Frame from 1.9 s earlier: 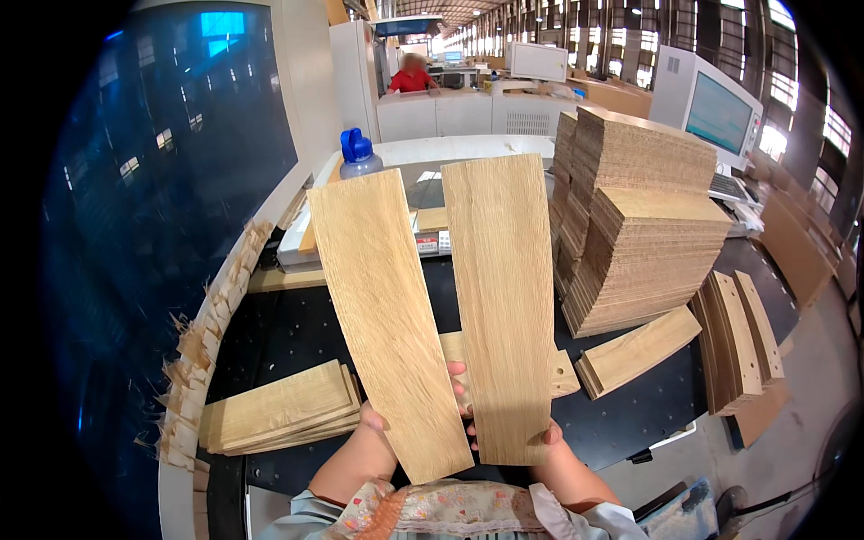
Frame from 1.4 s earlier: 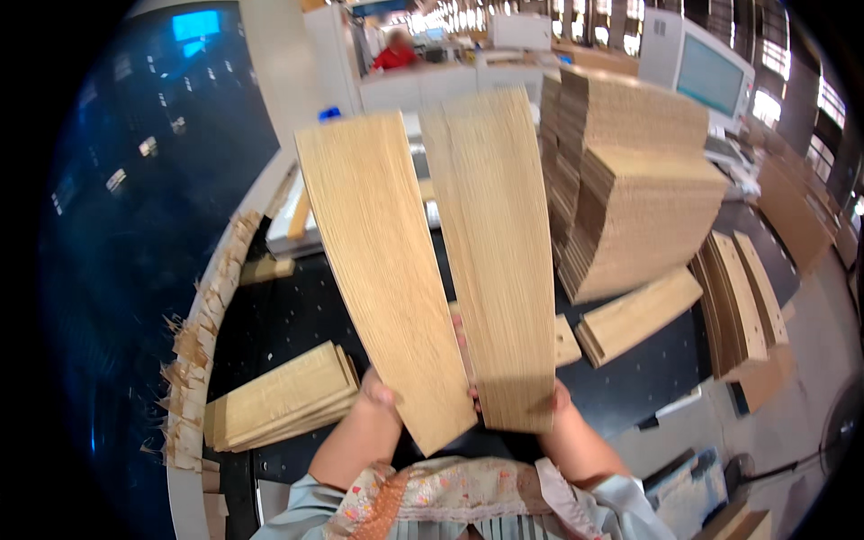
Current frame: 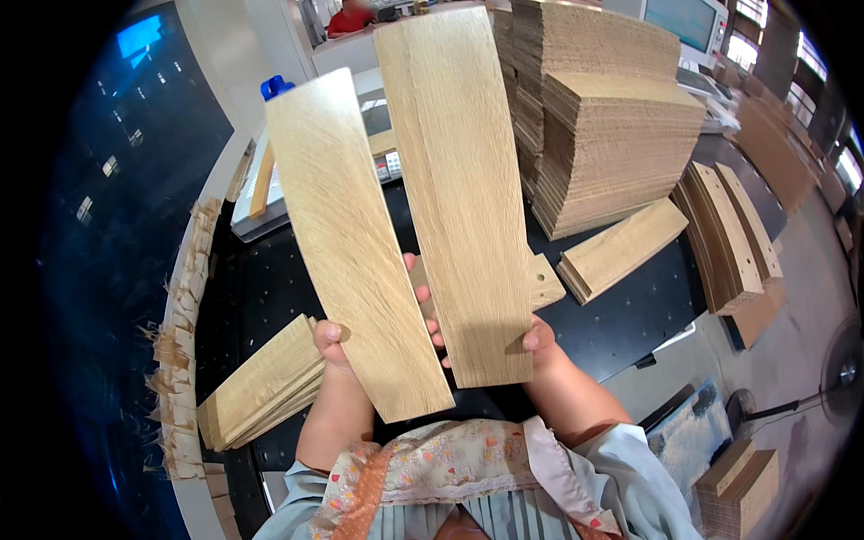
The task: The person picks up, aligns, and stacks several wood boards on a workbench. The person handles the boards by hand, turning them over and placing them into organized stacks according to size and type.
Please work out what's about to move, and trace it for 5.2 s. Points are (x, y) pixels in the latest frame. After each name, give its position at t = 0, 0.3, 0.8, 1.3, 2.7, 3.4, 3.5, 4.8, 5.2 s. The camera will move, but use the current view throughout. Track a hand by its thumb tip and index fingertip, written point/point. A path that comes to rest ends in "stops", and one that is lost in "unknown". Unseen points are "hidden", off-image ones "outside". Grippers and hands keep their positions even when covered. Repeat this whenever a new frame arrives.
light oak wood board: (351, 252) (365, 262) (403, 266) (388, 277) (378, 250) hidden hidden (330, 288) (278, 291)
light oak wood board: (462, 202) (474, 218) (462, 239) (453, 254) (389, 237) (378, 278) (378, 277) (344, 297) (284, 319)
left hand: (327, 334)/(409, 255) (346, 323)/(393, 269) (389, 267)/(417, 264) (430, 276)/(466, 279) (355, 265)/(381, 254) (370, 284)/(371, 252) (368, 282)/(369, 252) (308, 364)/(256, 275) (268, 384)/(232, 291)
right hand: (530, 342)/(444, 291) (525, 353)/(459, 296) (480, 311)/(459, 290) (470, 330)/(468, 298) (434, 352)/(430, 291) (461, 322)/(454, 297) (459, 320)/(451, 296) (457, 284)/(413, 253) (471, 299)/(440, 274)

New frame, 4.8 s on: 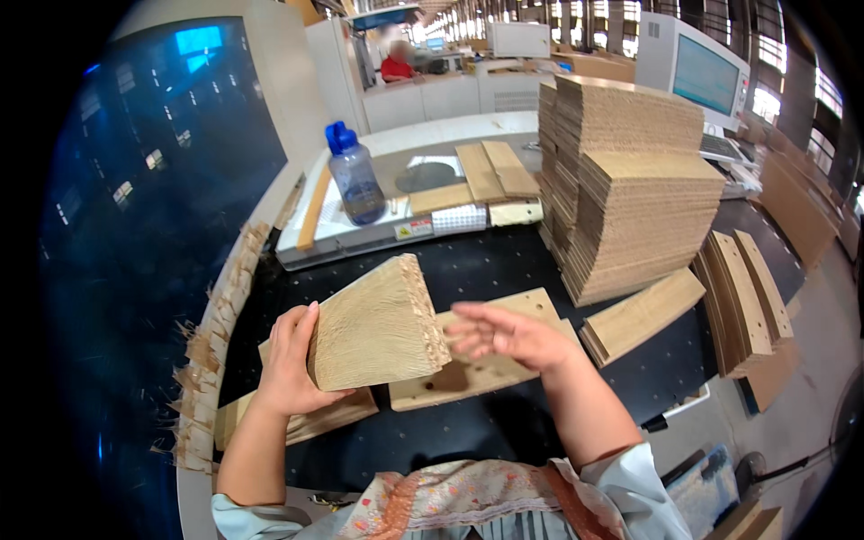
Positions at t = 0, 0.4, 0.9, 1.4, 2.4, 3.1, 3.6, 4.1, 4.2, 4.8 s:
light oak wood board: (374, 328) (317, 323) (316, 376) (292, 392) stops
light oak wood board: (391, 337) (330, 348) (333, 397) (307, 412) hidden hidden hidden hidden hidden hidden
oak board with raw chipboard edge: (648, 312) (648, 312) (648, 312) (648, 312) (649, 310) (658, 319) (641, 336) (442, 289) (426, 294) (389, 296)
left hand: (347, 391)/(316, 304) (302, 402)/(284, 313) (327, 415)/(322, 344) (286, 436)/(281, 372) (282, 364)/(271, 380) (282, 365)/(270, 380) (299, 348)/(293, 325) (490, 355)/(458, 307) (471, 360)/(457, 314) (409, 379)/(450, 306)
right hand: (494, 339)/(456, 308) (503, 353)/(477, 329) (521, 359)/(499, 338) (511, 361)/(492, 342) (611, 355)/(634, 329) (639, 349)/(662, 349) (608, 385)/(622, 373) (496, 413)/(505, 379) (478, 423)/(491, 381) (491, 430)/(483, 355)

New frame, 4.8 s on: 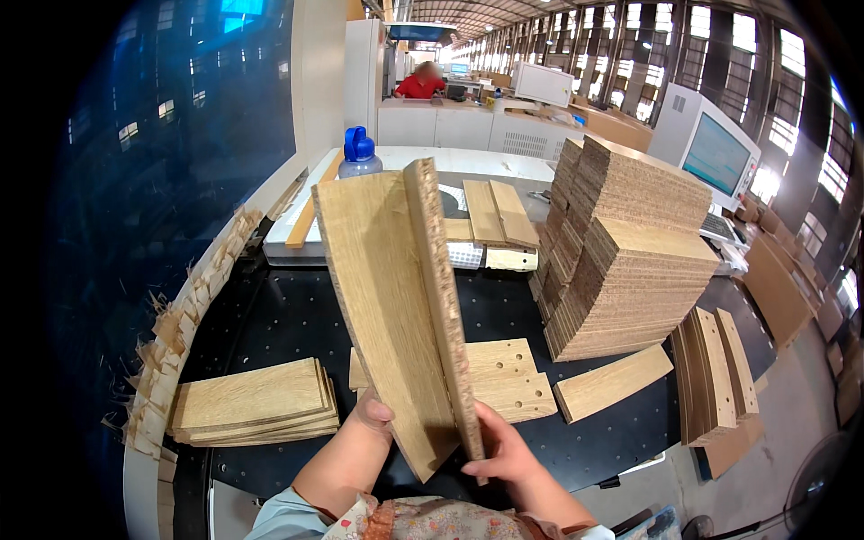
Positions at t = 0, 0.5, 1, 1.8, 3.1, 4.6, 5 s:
oak board with raw chipboard edge: (382, 324) (385, 340) (390, 339) (386, 341) (390, 367) (389, 349) (428, 342)
oak board with raw chipboard edge: (445, 310) (472, 321) (476, 323) (481, 333) (470, 343) (510, 372) (502, 376)
left hand: (389, 412)/(438, 344) (379, 421)/(426, 341) (382, 422)/(427, 342) (357, 417)/(420, 353) (335, 400)/(405, 352) (360, 336)/(407, 327) (391, 387)/(434, 343)
right hand: (459, 471)/(461, 397) (509, 456)/(466, 409) (517, 453)/(470, 409) (533, 454)/(451, 416) (543, 442)/(454, 414) (585, 340)/(578, 321) (540, 366)/(526, 345)

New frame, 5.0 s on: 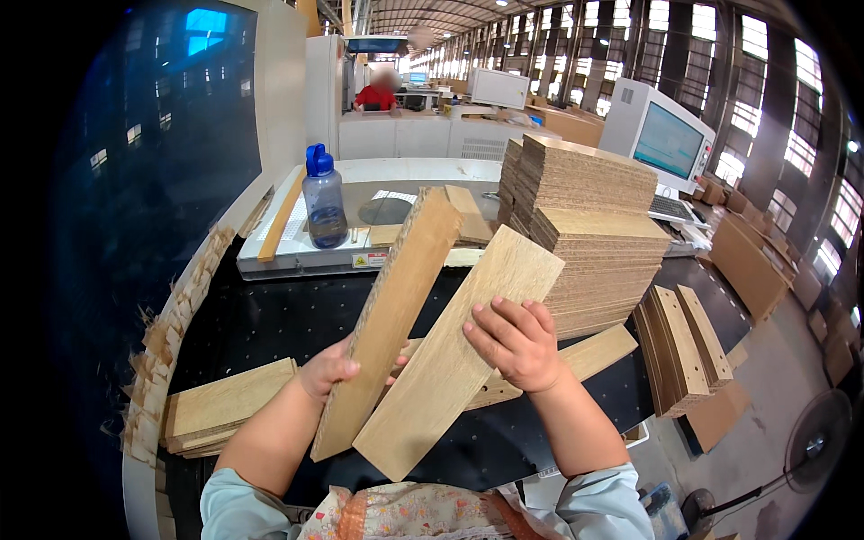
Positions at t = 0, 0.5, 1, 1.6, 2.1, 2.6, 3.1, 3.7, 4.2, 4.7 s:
oak board with raw chipboard edge: (385, 324) (415, 356) (392, 352) (305, 340) (272, 338) (269, 284) (257, 389) (244, 393) stops
oak board with raw chipboard edge: (456, 354) (441, 365) (419, 355) (337, 330) (301, 326) (280, 288) (275, 411) (262, 414) (254, 416) (251, 417)
left hand: (357, 369)/(396, 332) (411, 393)/(423, 346) (396, 387)/(429, 362) (294, 307)/(348, 290) (253, 296)/(313, 277) (279, 342)/(268, 259) (258, 419)/(270, 365) (244, 427)/(251, 371) (218, 440)/(220, 381) (228, 442)/(223, 366)
right hand: (491, 342)/(475, 324) (447, 346)/(448, 338) (434, 350)/(457, 313) (416, 402)/(418, 357) (372, 454)/(360, 382) (380, 426)/(375, 369) (407, 417)/(401, 383) (400, 416)/(393, 383) (389, 415)/(381, 382) (416, 415)/(413, 383)

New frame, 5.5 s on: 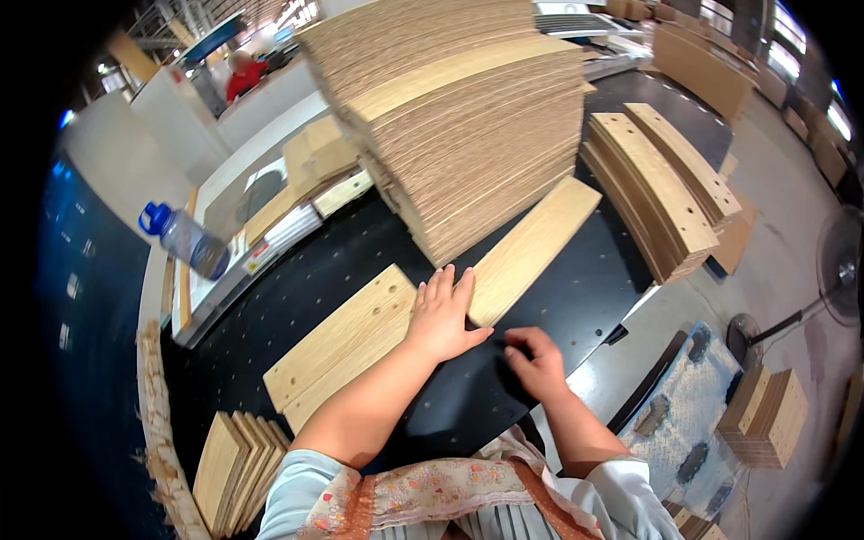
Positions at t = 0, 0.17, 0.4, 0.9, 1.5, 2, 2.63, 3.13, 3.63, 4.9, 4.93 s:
short oak wood board: (531, 250) (533, 248) (544, 248) (477, 297) (276, 346) (276, 390) (280, 402) (303, 395) (304, 397) (303, 384) (299, 386)
short oak wood board: hidden hidden hidden (491, 301) (277, 367) (359, 338) (379, 347) (389, 353) (372, 366) (350, 363) (350, 362)
left hand: (483, 332)/(466, 270) (496, 323)/(480, 264) (506, 326)/(491, 272) (448, 424)/(460, 367) (298, 446)/(318, 333) (265, 433)/(306, 334) (253, 432)/(331, 357) (260, 406)/(337, 346) (258, 397)/(323, 347) (330, 343)/(365, 325) (328, 346)/(364, 328)
right hand: (512, 345)/(512, 332) (506, 348)/(506, 336) (522, 335)/(533, 316) (474, 344)/(501, 291) (374, 436)/(355, 370) (402, 440)/(376, 354) (443, 418)/(364, 365) (439, 395)/(370, 360) (405, 398)/(355, 364) (373, 398)/(357, 367) (374, 398)/(358, 367)

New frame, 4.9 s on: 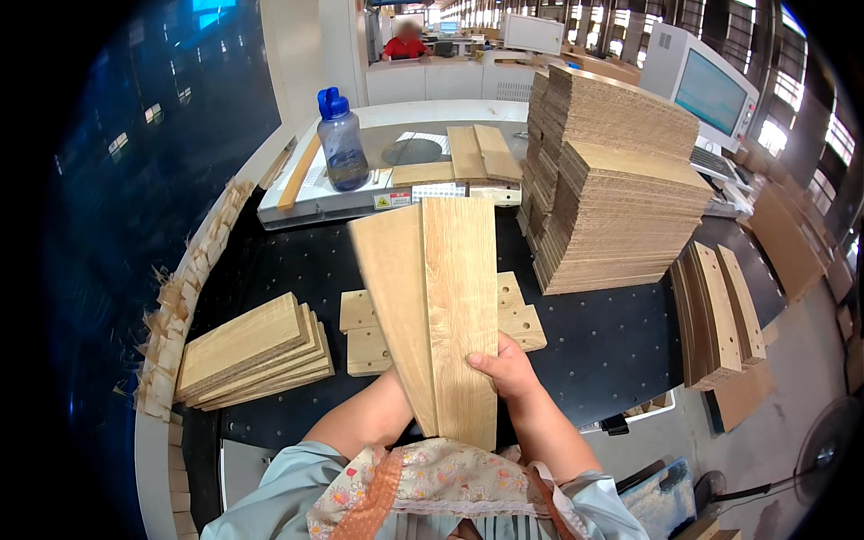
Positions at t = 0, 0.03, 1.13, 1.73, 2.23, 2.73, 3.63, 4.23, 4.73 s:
short oak wood board: (397, 317) (392, 317) (416, 314) (439, 301) (445, 295) (414, 306) (388, 323) (384, 278) (473, 304)
short oak wood board: (462, 321) (461, 321) (547, 321) (551, 316) (535, 305) (447, 296) (410, 311) (407, 272) (501, 302)
left hand: (446, 298)/(480, 301) (443, 299)/(477, 303) (374, 338)/(454, 322) (389, 315)/(468, 313) (409, 250)/(469, 274) (398, 258)/(450, 258) (353, 268)/(404, 261) (423, 350)/(417, 299) (474, 411)/(442, 320)
right hand: (469, 356)/(459, 328) (469, 357)/(459, 329) (545, 317)/(504, 325) (534, 320)/(501, 327) (532, 285)/(497, 284) (477, 265)/(458, 279) (450, 283)/(449, 265) (432, 414)/(455, 328) (441, 422)/(454, 346)

